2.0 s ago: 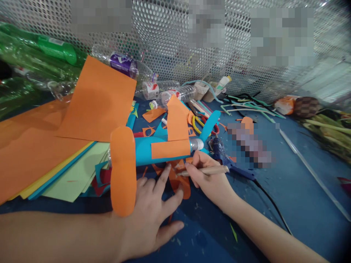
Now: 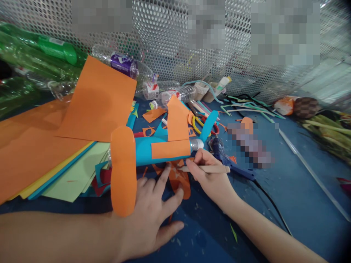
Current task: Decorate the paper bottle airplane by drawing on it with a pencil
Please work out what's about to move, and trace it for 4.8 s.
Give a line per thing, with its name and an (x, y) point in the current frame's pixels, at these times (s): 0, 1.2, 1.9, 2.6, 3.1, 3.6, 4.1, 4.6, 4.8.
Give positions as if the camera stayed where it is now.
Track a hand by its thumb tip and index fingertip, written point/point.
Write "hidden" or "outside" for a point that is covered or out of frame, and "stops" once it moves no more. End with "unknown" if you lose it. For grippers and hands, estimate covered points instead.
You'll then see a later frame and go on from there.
beige pencil: (207, 169) (206, 169) (207, 168) (207, 168) (208, 167) (208, 167) (215, 167) (239, 176) (225, 166)
right hand: (188, 160)/(199, 169) (187, 161)/(197, 169) (187, 160)/(197, 168) (189, 160)/(199, 169) (189, 160)/(200, 168) (190, 159)/(200, 168) (203, 154)/(208, 167) (230, 158)/(226, 179) (224, 145)/(215, 166)

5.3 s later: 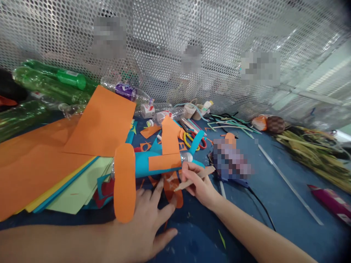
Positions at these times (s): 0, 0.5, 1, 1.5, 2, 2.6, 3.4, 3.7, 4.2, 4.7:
right hand: (182, 168)/(187, 181) (180, 165)/(190, 174) (181, 167)/(191, 174) (181, 171)/(189, 174) (181, 171)/(188, 176) stops

